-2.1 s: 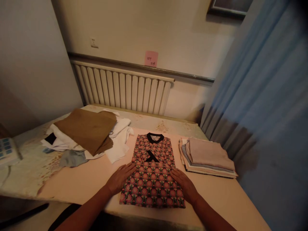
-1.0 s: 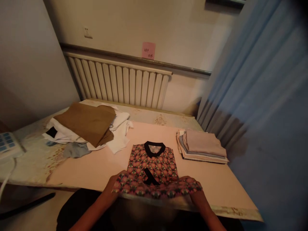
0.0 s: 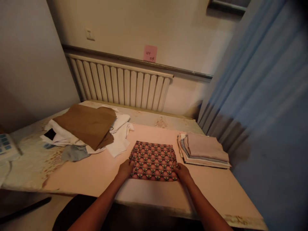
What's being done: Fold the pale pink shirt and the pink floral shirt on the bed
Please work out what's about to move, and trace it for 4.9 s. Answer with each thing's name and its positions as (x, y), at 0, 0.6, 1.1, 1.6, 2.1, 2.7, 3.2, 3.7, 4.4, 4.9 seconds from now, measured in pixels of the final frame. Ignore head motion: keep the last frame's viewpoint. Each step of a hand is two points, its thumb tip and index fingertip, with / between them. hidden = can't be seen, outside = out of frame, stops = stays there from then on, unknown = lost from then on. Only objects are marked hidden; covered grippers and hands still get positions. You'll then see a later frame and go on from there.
pink floral shirt with black collar: (154, 162) (154, 168) stops
left hand: (133, 161)/(132, 164) (130, 171)/(128, 164) (153, 169)/(155, 160) (152, 172)/(150, 162) (147, 171)/(145, 161) (142, 171)/(140, 161) stops
right hand: (174, 167)/(173, 166) (180, 177)/(179, 171) (162, 173)/(159, 163) (163, 173)/(163, 165) (166, 173)/(167, 164) (169, 174)/(168, 165) stops

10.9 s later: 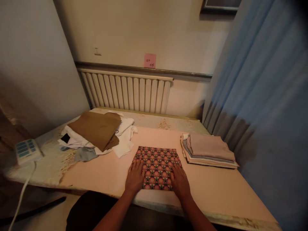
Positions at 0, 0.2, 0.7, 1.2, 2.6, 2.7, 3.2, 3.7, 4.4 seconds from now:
pink floral shirt with black collar: (157, 168) (157, 168) (157, 168) (157, 168) (155, 169) (154, 168) (153, 167) (148, 166) (140, 164)
left hand: (144, 169)/(143, 161) (144, 169)/(143, 162) (144, 169)/(143, 161) (144, 167)/(143, 159) (138, 156)/(140, 153) (139, 156)/(140, 152) (139, 157)/(140, 152) (132, 149)/(137, 151) (124, 145)/(131, 146)
right hand: (172, 173)/(171, 166) (172, 173)/(171, 166) (173, 173)/(171, 166) (173, 171)/(172, 165) (176, 163)/(177, 167) (173, 162)/(174, 167) (167, 157)/(165, 157) unknown

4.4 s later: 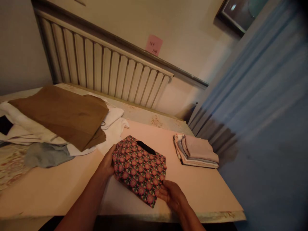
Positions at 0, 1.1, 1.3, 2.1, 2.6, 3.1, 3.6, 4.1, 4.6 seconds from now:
pink floral shirt with black collar: (140, 169) (153, 174) stops
left hand: (119, 144)/(127, 145) (136, 159)/(139, 154) (137, 162)/(140, 156) (135, 161)/(136, 155) (134, 161)/(135, 156) (150, 172)/(155, 164) (147, 171)/(149, 162) (146, 170)/(146, 160) (143, 168)/(143, 158)
right hand: (161, 180)/(159, 180) (163, 176)/(162, 165) (160, 177)/(159, 165) (160, 176)/(159, 164) (150, 180)/(149, 166) (151, 178)/(148, 166) (151, 178)/(151, 164) (165, 173)/(165, 164) (166, 172)/(166, 163)

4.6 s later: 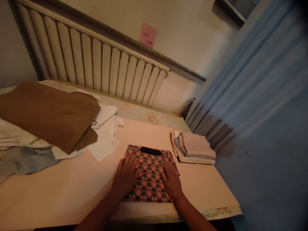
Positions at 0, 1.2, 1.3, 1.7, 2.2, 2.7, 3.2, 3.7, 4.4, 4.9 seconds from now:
right hand: (162, 171)/(162, 163) (162, 171)/(162, 163) (162, 171)/(162, 163) (162, 171)/(162, 163) (162, 171)/(162, 163) (162, 171)/(163, 162) (162, 171)/(163, 163) (164, 170)/(163, 163) (146, 190)/(148, 174) (166, 185)/(165, 174)

